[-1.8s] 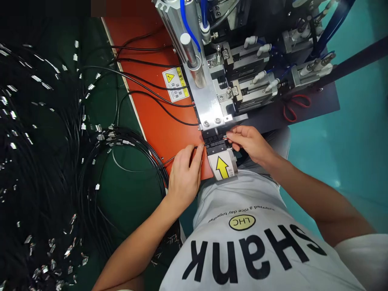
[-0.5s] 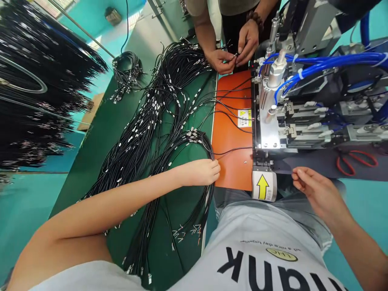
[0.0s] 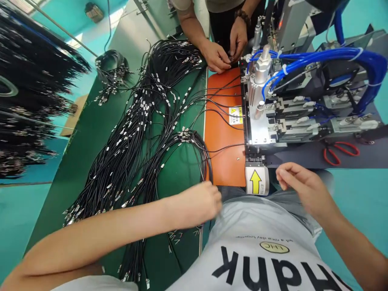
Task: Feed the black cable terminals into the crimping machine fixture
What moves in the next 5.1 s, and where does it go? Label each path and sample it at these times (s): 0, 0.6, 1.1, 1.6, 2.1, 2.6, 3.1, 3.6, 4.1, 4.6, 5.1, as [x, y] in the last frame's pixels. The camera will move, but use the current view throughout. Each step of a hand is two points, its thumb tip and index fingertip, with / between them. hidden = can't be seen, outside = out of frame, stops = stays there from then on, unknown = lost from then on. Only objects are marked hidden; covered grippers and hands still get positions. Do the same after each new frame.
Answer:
black cable with stripped end: [210, 168] [246, 169] [224, 166] [225, 164] [225, 162] [219, 158] stops
left hand: [213, 206]/[209, 209] [243, 173]/[244, 169] [259, 176]/[262, 176] [260, 170]/[264, 168] [262, 168]/[265, 165] [266, 167]/[264, 165] [262, 163]/[262, 164] [263, 164]/[261, 163] [263, 164]/[258, 166] stops
right hand: [280, 171]/[277, 175] [263, 174]/[260, 173] [265, 171]/[266, 177] [267, 166]/[268, 168] [265, 168]/[266, 169] [264, 168]/[265, 171] [262, 168]/[264, 171] [263, 168]/[263, 171] [267, 165]/[263, 162] [263, 165]/[262, 162] [263, 166]/[260, 162]

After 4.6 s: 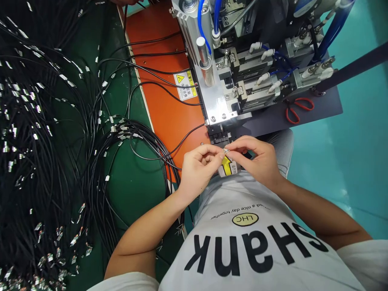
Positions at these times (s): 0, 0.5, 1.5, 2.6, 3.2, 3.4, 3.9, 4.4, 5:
black cable with stripped end: [162, 159] [163, 159] [171, 148] [173, 146] stops
left hand: [228, 155]/[224, 156] [227, 153]/[223, 155] [211, 143]/[219, 137] [211, 141]/[221, 137] [214, 143]/[222, 136] [215, 143]/[223, 135] [214, 142]/[222, 135] [213, 144]/[222, 136] [210, 141]/[223, 137]
right hand: [228, 154]/[226, 150] [228, 154]/[224, 151] [230, 131]/[232, 134] [230, 131]/[234, 134] [229, 131]/[234, 135] [229, 129]/[234, 135] [232, 133]/[233, 135] [230, 130]/[230, 132] [232, 130]/[232, 134]

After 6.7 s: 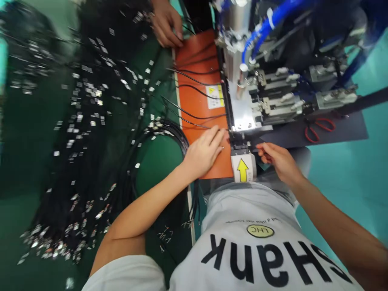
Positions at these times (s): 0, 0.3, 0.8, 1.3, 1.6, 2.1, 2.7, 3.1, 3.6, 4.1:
black cable with stripped end: hidden [175, 139] [190, 171] [228, 161] [202, 166] [200, 160] [201, 159] stops
left hand: [217, 148]/[221, 133] [189, 164]/[187, 166] [182, 218]/[180, 225] [221, 166]/[221, 166] [243, 174]/[250, 167] [242, 163]/[246, 162] [250, 163]/[249, 157] [245, 156]/[245, 157] [247, 158]/[244, 156] [246, 155]/[242, 156]
right hand: [263, 145]/[257, 148] [273, 148]/[267, 150] [279, 152]/[271, 154] [249, 172]/[245, 162] [251, 168]/[249, 158] [254, 158]/[252, 155] [245, 161]/[248, 164] [246, 161]/[248, 163] stops

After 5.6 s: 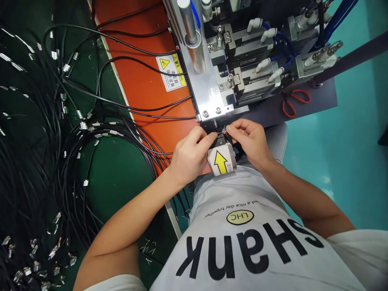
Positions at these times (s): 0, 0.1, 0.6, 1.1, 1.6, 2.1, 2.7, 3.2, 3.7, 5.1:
black cable with stripped end: [164, 154] [164, 153] [164, 152] [164, 151] [165, 153] [164, 152] [165, 151] [165, 152] [164, 151] [162, 130]
left hand: [210, 143]/[218, 136] [210, 143]/[218, 135] [212, 141]/[218, 135] [215, 143]/[221, 134] [214, 142]/[221, 134] [214, 142]/[220, 134] [213, 141]/[219, 134] [211, 142]/[220, 133] [212, 141]/[218, 134] [190, 158]/[200, 140]
right hand: [226, 127]/[229, 132] [226, 127]/[229, 132] [226, 127]/[229, 132] [226, 127]/[229, 133] [227, 126]/[229, 135] [232, 134]/[230, 136] [232, 130]/[232, 133] [226, 126]/[226, 129] stops

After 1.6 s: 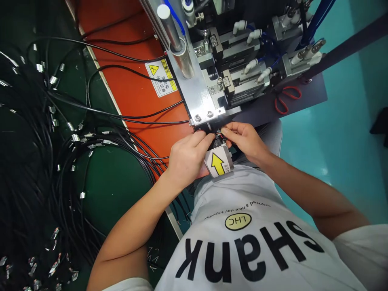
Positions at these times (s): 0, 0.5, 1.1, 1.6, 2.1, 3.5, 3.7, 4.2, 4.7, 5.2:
black cable with stripped end: [160, 158] [160, 158] [160, 157] [160, 157] [160, 157] [156, 136] [156, 136] [159, 121] stops
black cable with stripped end: hidden hidden hidden hidden hidden hidden hidden [109, 160] [123, 178] [133, 160]
left hand: [208, 144]/[215, 136] [209, 145]/[214, 136] [208, 144]/[214, 136] [206, 145]/[214, 136] [206, 144]/[212, 136] [186, 162]/[195, 143] [186, 164]/[195, 145] [166, 172]/[177, 159] [161, 224]/[168, 218] [199, 175]/[204, 170]
right hand: [221, 128]/[223, 136] [226, 135]/[225, 137] [225, 132]/[226, 134] [219, 127]/[220, 131] [220, 128]/[222, 133] [220, 127]/[224, 136] [234, 122]/[228, 132] [244, 138]/[239, 138] [255, 140]/[248, 141] [211, 178]/[208, 162]

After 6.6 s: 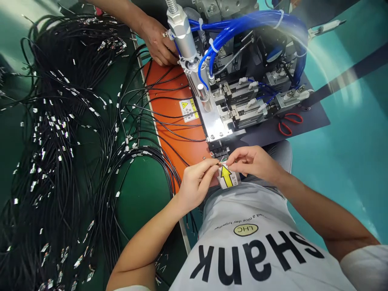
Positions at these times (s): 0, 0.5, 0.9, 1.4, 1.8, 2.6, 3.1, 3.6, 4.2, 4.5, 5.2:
left hand: [217, 169]/[222, 168] [218, 168]/[221, 160] [224, 165]/[223, 162] [221, 162]/[223, 161] [222, 165]/[221, 164] [224, 162]/[221, 165] stops
right hand: [227, 168]/[226, 166] [220, 165]/[223, 166] [223, 165]/[226, 167] [223, 165]/[225, 167] [223, 167]/[226, 169] [227, 163]/[227, 163] [226, 164]/[227, 165] [229, 161]/[224, 159] [226, 163]/[227, 162] [227, 162]/[228, 163] [228, 162]/[224, 156]

